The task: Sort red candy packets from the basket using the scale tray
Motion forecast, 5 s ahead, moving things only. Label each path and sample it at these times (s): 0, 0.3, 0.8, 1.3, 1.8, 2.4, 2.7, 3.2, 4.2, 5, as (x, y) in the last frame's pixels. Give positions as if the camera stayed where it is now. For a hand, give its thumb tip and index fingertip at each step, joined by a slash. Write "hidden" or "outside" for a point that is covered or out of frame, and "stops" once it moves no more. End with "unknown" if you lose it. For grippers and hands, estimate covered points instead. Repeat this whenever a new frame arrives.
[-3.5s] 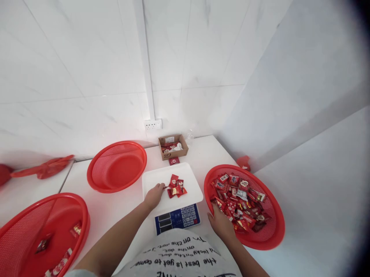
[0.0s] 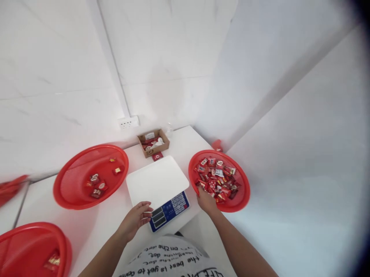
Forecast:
red basket full of candy packets: (219, 180) (223, 177) stops
red and white KitKat packet: hidden hidden hidden hidden hidden hidden (212, 174) (166, 195) (156, 191) (155, 193)
left hand: (149, 205)/(149, 204) (164, 202)/(162, 201) (173, 199)/(170, 198) (168, 192)/(166, 192) (169, 195)/(166, 195) (170, 198)/(167, 198) (171, 197)/(170, 197) (165, 191)/(166, 193) (154, 191)/(144, 188) (162, 196)/(155, 189)
right hand: (199, 194)/(198, 186) (194, 191)/(195, 182) (192, 186)/(193, 179) (204, 180)/(199, 176) (196, 178)/(195, 170) (210, 180)/(206, 174) (207, 174)/(205, 168) (198, 183)/(193, 177) (205, 181)/(201, 174) (184, 170)/(183, 168)

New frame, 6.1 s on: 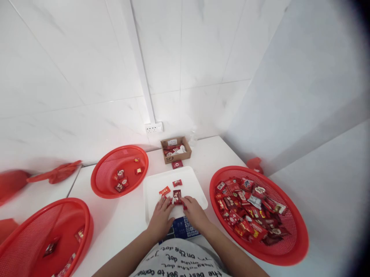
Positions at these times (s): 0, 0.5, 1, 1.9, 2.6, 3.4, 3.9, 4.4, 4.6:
orange-red candy packet: (165, 191) (167, 190) (166, 188) (165, 185) (177, 187) stops
small red candy packet: hidden hidden hidden hidden hidden hidden hidden (220, 199) (193, 220)
left hand: (171, 218)/(175, 204) (175, 211)/(172, 192) (184, 207)/(182, 189) (188, 199)/(185, 182) (174, 204)/(173, 191) (183, 205)/(185, 190) (165, 212)/(162, 195) (177, 218)/(178, 212) (188, 222)/(188, 226)
right hand: (187, 210)/(179, 198) (182, 204)/(177, 196) (224, 199)/(223, 194) (223, 215)/(220, 202) stops

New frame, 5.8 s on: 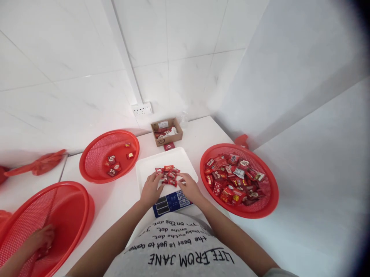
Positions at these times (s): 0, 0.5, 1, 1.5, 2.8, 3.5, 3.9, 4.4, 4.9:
red plastic mesh basket: (43, 231) (43, 231) (43, 231) (43, 231) (43, 231) (11, 245) (3, 238) (30, 191) (98, 166)
red plastic mesh basket: (109, 156) (109, 156) (109, 156) (109, 156) (109, 156) (107, 170) (99, 172) (81, 230) (17, 244)
left hand: (163, 184)/(164, 174) (171, 194)/(173, 183) (169, 199)/(170, 192) (167, 196)/(169, 191) (113, 180)/(109, 176) (86, 188)/(66, 187) (72, 187)/(57, 184) (70, 201)/(73, 187) (86, 195)/(102, 183)
right hand: (179, 181)/(176, 174) (213, 186)/(210, 181) (209, 185)/(206, 177) (215, 191)/(213, 181) (208, 187)/(207, 182) (207, 187)/(208, 187) stops

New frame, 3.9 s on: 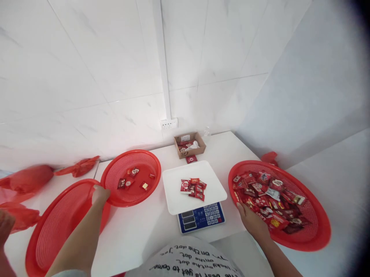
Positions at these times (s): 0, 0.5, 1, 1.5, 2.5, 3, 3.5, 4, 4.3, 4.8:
red plastic mesh basket: (66, 227) (84, 188) (134, 172) (140, 165) stops
red plastic mesh basket: (131, 178) (117, 232) (81, 231) stops
red and white KitKat packet: (185, 185) (185, 185) (185, 185) (185, 185) (171, 170) (158, 168) stops
orange-red candy packet: (195, 181) (195, 181) (195, 181) (195, 181) (195, 181) (195, 181) (192, 183) (190, 185) (186, 196) (148, 164)
bunch of small red candy packets: (199, 191) (199, 191) (199, 191) (199, 191) (199, 191) (199, 191) (197, 185) (195, 191) (193, 202) (197, 196)
small red candy packet: (192, 191) (192, 191) (192, 191) (192, 191) (168, 173) (139, 161) stops
left hand: (107, 190)/(95, 185) (104, 203)/(106, 190) (120, 198)/(132, 189) (148, 186)/(151, 180) (172, 174)/(172, 174) (163, 186)/(156, 178) (166, 207)/(166, 202) (183, 201)/(183, 197) (187, 195)/(185, 197) (169, 180)/(172, 182)
right hand: (239, 204)/(237, 205) (238, 204)/(238, 204) (238, 204)/(238, 206) (239, 204)/(238, 206) (239, 203)/(237, 205) (208, 200)/(207, 187) (191, 187)/(188, 182) (191, 179)/(191, 186) (188, 190)/(189, 196) (196, 185)/(195, 187)

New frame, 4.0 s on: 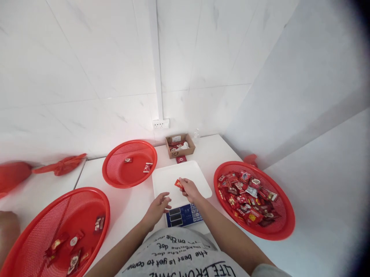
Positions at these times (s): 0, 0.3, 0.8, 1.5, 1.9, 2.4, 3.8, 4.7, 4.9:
orange-red candy packet: (179, 184) (174, 194) (139, 163) stops
bunch of small red candy packets: (183, 189) (179, 198) (183, 193) (170, 195) (143, 174) (126, 170) hidden hidden hidden
left hand: (170, 197)/(170, 194) (174, 191)/(173, 194) (158, 178)/(160, 180) (168, 185)/(173, 189) (137, 168)/(145, 168) (124, 167)/(126, 164) (190, 203)/(190, 201) (198, 197)/(197, 197) (198, 197)/(197, 197)
right hand: (179, 177)/(179, 184) (175, 187)/(176, 193) (183, 183)/(182, 184) (182, 182)/(176, 178) (200, 191)/(193, 188) (198, 195)/(193, 193) (227, 190)/(225, 182) (225, 193)/(217, 187) (223, 192)/(218, 185)

